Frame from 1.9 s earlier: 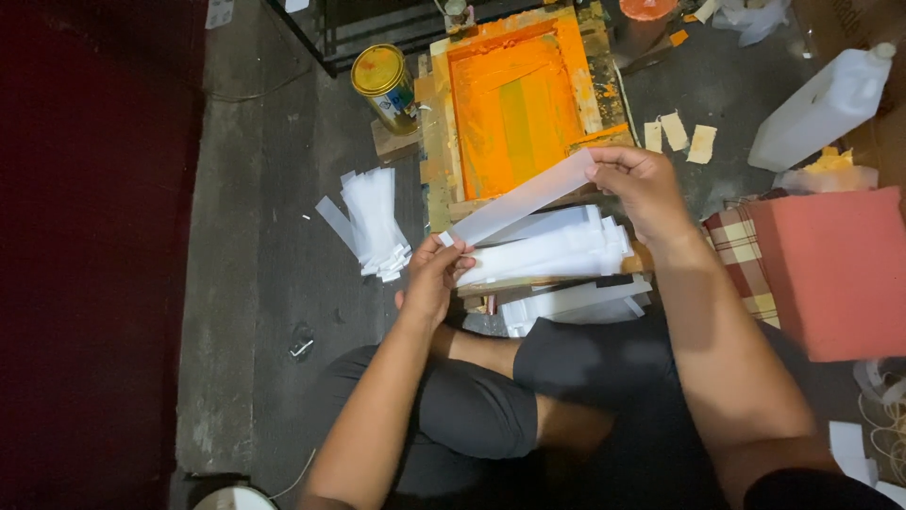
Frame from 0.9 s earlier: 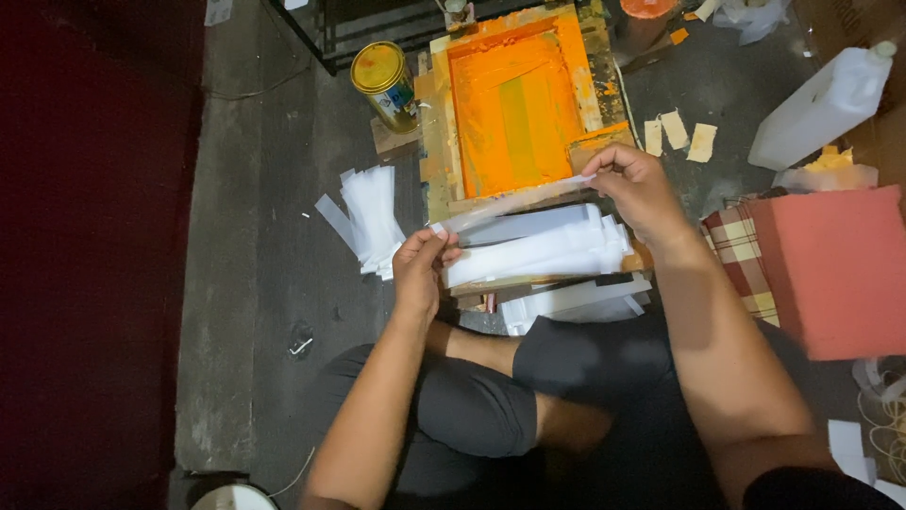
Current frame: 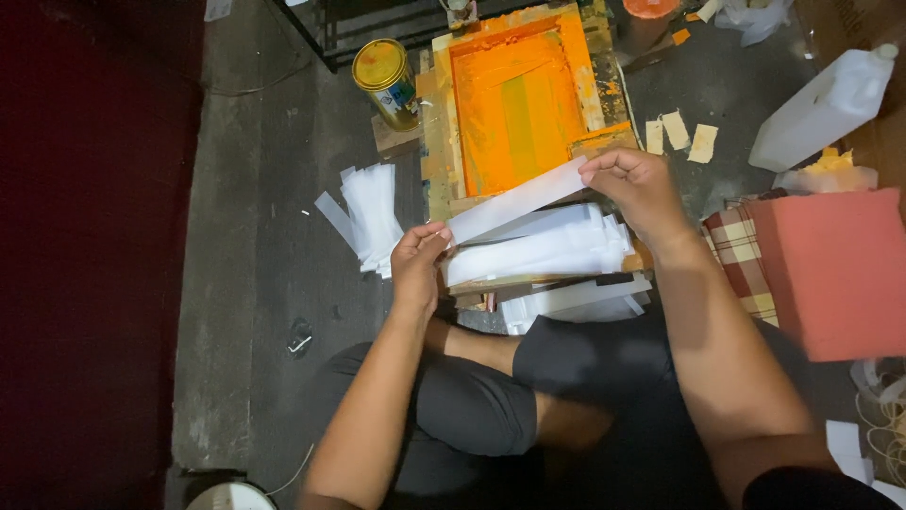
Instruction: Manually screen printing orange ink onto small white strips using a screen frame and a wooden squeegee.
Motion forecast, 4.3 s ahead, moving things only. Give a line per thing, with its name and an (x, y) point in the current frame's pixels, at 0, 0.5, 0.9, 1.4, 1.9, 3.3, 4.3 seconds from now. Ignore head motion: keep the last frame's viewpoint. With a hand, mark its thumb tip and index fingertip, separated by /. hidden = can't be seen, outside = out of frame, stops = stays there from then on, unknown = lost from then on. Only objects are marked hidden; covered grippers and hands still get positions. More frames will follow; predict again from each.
translucent white strip: (517, 203) (529, 192) (503, 171) (421, 154) (328, 163) (370, 192) (351, 193)
left hand: (446, 232)/(441, 226) (462, 243)/(457, 230) (451, 238)/(450, 222) (390, 241)/(389, 221) (332, 249)/(325, 230) (420, 240)/(385, 230) (386, 246)/(366, 234)
right hand: (587, 174)/(581, 169) (601, 168)/(599, 154) (569, 188)/(575, 146) (493, 190)/(487, 127) (394, 165)/(360, 119) (381, 202)/(374, 167) (369, 206)/(367, 172)

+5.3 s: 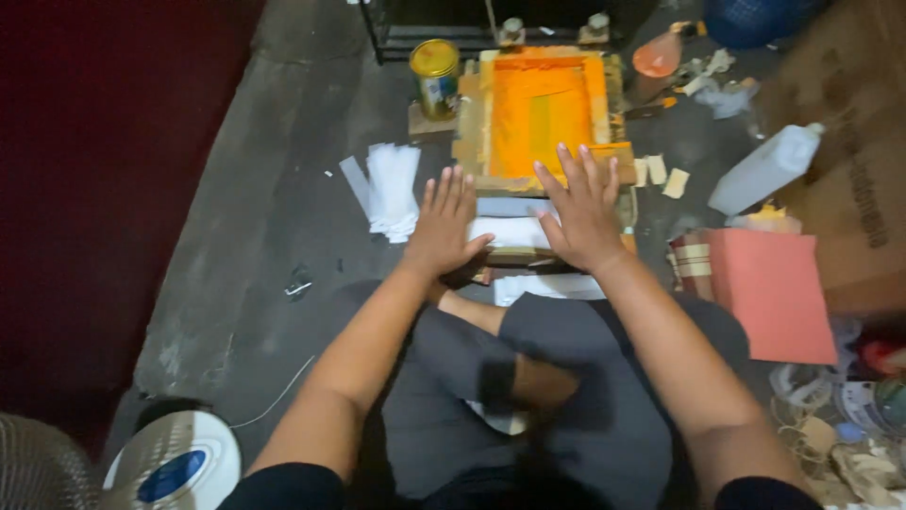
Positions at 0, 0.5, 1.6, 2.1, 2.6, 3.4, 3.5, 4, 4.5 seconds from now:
translucent white strip: hidden hidden hidden hidden hidden hidden hidden (550, 189) (565, 172)
left hand: (493, 239)/(470, 179) (501, 250)/(490, 182) (505, 246)/(508, 204) (504, 234)/(504, 205) (507, 235)/(506, 212) (504, 234)/(507, 218) (498, 230)/(506, 215) (494, 197)/(488, 178) (527, 237)/(530, 232)
right hand: (541, 210)/(534, 166) (599, 218)/(621, 163) (568, 234)/(566, 192) (563, 235)/(557, 214) (569, 236)/(559, 228) (577, 225)/(557, 213) (579, 222)/(560, 211) (577, 207)/(575, 195) (556, 209)/(564, 196)

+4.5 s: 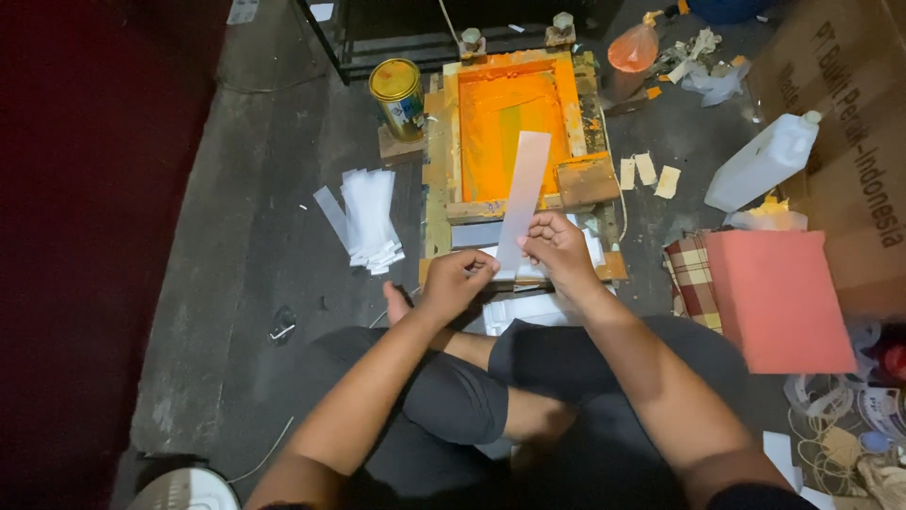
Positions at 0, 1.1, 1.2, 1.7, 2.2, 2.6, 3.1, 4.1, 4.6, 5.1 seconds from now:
translucent white strip: (524, 200) (505, 229) (505, 228) (502, 221) (503, 217) (509, 218) (522, 223) (533, 221) (539, 229) (541, 226)
left hand: (493, 272)/(495, 268) (444, 247)/(447, 232) (443, 245)/(444, 229) (432, 238)/(431, 229) (433, 236)/(436, 232) (449, 241)/(443, 230) (462, 256)/(464, 237) (482, 262)/(476, 250) (488, 271)/(481, 260) (488, 272)/(482, 259)
right hand: (519, 241)/(526, 225) (558, 213)/(562, 205) (559, 214)/(562, 205) (561, 215)/(564, 201) (562, 209)/(567, 197) (567, 213)/(579, 189) (574, 208)/(581, 192) (499, 264)/(502, 251) (495, 265)/(497, 260) (516, 244)/(521, 235)

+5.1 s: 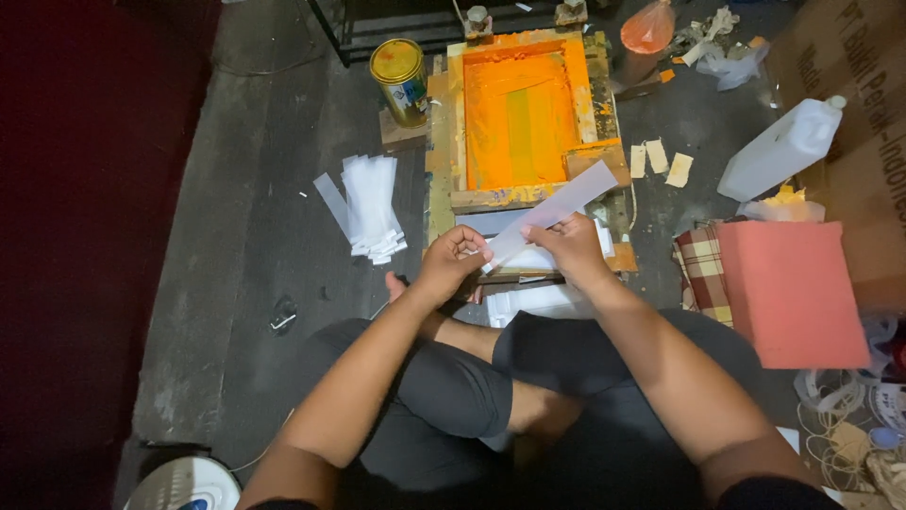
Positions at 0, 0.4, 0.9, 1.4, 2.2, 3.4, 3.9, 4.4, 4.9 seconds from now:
translucent white strip: (549, 214) (547, 217) (546, 217) (546, 219) (535, 206) (490, 162) (494, 179) (504, 160) (514, 145)
wooden screen frame with orange ink: (521, 118) (521, 118) (521, 118) (521, 118) (521, 118) (507, 104) (508, 37) (507, 15) (504, 9)
left hand: (495, 260)/(488, 247) (492, 259)/(486, 246) (493, 259)/(487, 246) (490, 258)/(485, 246) (479, 244)/(476, 235) (455, 225)/(451, 222) (465, 250)/(462, 240) (496, 201)/(496, 190) (517, 197)/(517, 179)
right hand: (523, 232)/(529, 222) (543, 215)/(551, 206) (580, 191)/(589, 186) (602, 181)/(610, 174) (585, 210)/(590, 164) (545, 182)/(558, 158) (564, 54)/(577, 28) (569, 11)/outside outside

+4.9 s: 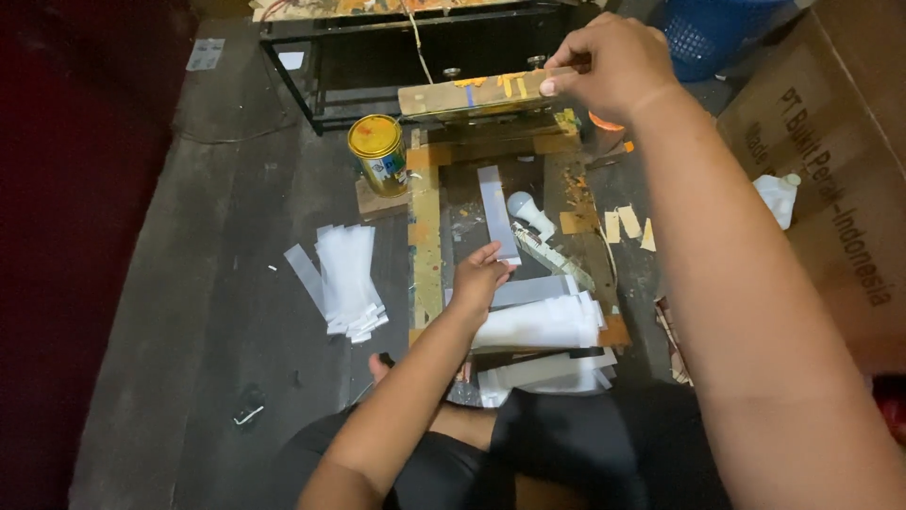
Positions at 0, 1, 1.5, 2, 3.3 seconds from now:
wooden screen frame with orange ink: (488, 93) (494, 101) (499, 140) (506, 185) (495, 192)
left hand: (501, 266)/(499, 246) (505, 277)/(500, 245) (435, 265)/(436, 253) (465, 275)/(442, 260) (447, 289)/(437, 274)
right hand: (553, 88)/(559, 72) (560, 97)/(565, 85) (552, 187)/(558, 164) (547, 266)/(552, 247) (590, 245)/(595, 214)

